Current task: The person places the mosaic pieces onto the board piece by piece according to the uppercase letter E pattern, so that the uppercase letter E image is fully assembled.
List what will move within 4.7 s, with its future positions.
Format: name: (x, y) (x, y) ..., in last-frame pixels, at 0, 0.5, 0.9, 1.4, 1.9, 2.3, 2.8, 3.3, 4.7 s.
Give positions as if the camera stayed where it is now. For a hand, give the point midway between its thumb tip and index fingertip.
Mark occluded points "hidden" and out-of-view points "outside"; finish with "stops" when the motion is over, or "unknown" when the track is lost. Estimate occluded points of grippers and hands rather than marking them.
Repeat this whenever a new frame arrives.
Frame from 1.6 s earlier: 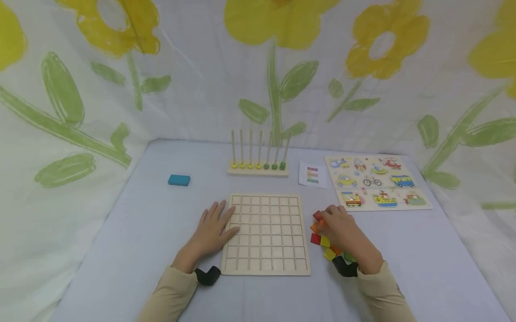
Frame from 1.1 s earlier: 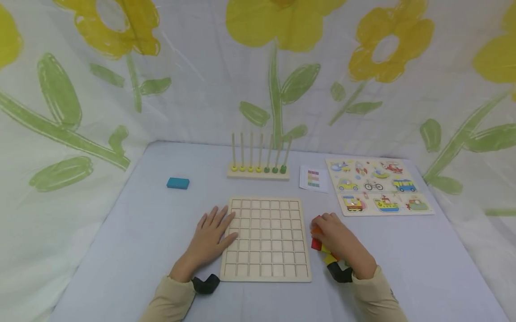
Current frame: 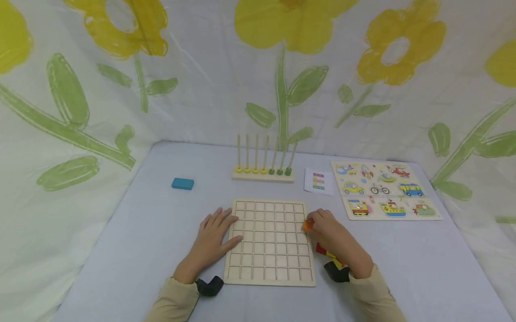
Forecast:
orange square tile: (307, 226) (257, 216) (249, 214) stops
red square tile: (331, 231) (331, 231) (331, 231) (331, 231) (331, 231) (326, 225) (322, 221) (320, 220) (259, 215)
right hand: (302, 227) (254, 216) (246, 215) (245, 216) (257, 213) (307, 218) (320, 227) (316, 224) (256, 219)

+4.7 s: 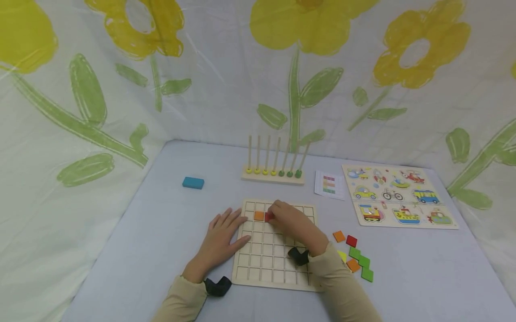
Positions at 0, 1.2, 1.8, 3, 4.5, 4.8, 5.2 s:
orange square tile: (339, 236) hidden (340, 236) (327, 222) (279, 217) hidden hidden
right hand: (266, 220) (290, 221) (336, 237) (321, 225) (275, 220) (264, 217) (257, 217)

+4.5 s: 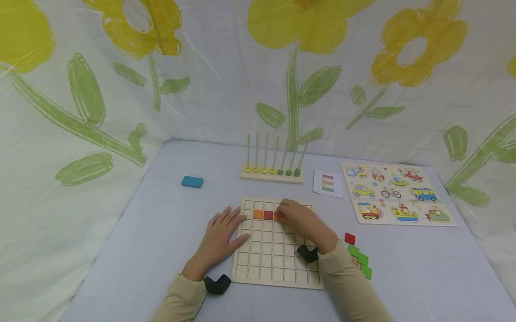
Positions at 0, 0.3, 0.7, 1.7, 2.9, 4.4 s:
orange square tile: (258, 215) (258, 215) (258, 215) (289, 214) stops
red square tile: (350, 238) (350, 238) (350, 238) hidden hidden (327, 223)
right hand: (274, 218) (263, 216) (257, 216) (283, 212) (316, 219) (322, 227)

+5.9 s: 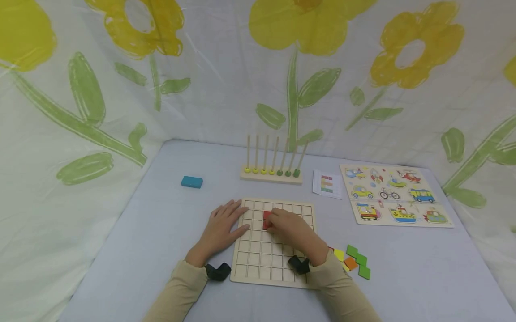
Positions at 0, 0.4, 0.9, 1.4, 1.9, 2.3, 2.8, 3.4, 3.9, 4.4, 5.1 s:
red square tile: (331, 250) (331, 250) (331, 250) (328, 250) (327, 246) (309, 237) (274, 235) (266, 235) stops
right hand: (264, 228) (264, 229) (308, 230) (326, 253) (322, 250) (304, 241) (270, 239) (264, 238) (266, 239) (326, 245) (330, 249)

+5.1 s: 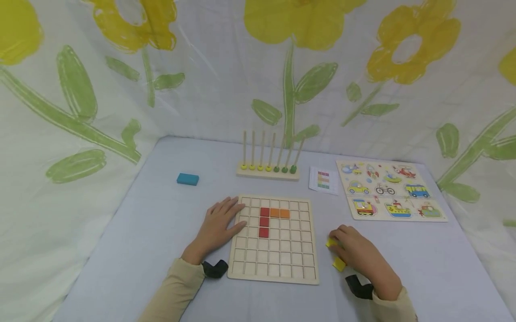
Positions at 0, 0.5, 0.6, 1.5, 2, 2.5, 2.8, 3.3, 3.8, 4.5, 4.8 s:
yellow square tile: (331, 242) (323, 237) (317, 235) (274, 232) stops
green square tile: (348, 247) (348, 247) (348, 247) (348, 247) (348, 247) (348, 247) (348, 247) (348, 246) (347, 245) (344, 240) (337, 234)
right hand: (327, 245) (320, 240) (313, 239) (272, 236) (271, 237) (272, 236) (272, 236) (325, 237) (339, 246) (340, 245) (332, 238)

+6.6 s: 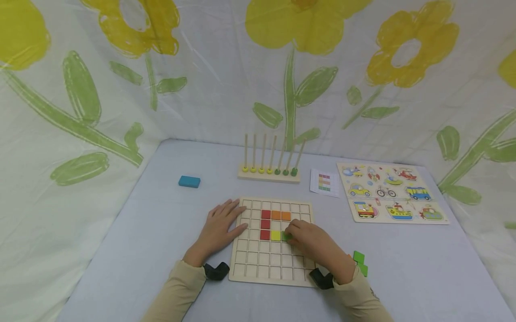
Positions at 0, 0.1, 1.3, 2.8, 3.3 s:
green square tile: (359, 257) (359, 257) (359, 255) (358, 250) (344, 238)
right hand: (283, 240) (283, 240) (349, 257) (353, 255) (339, 244)

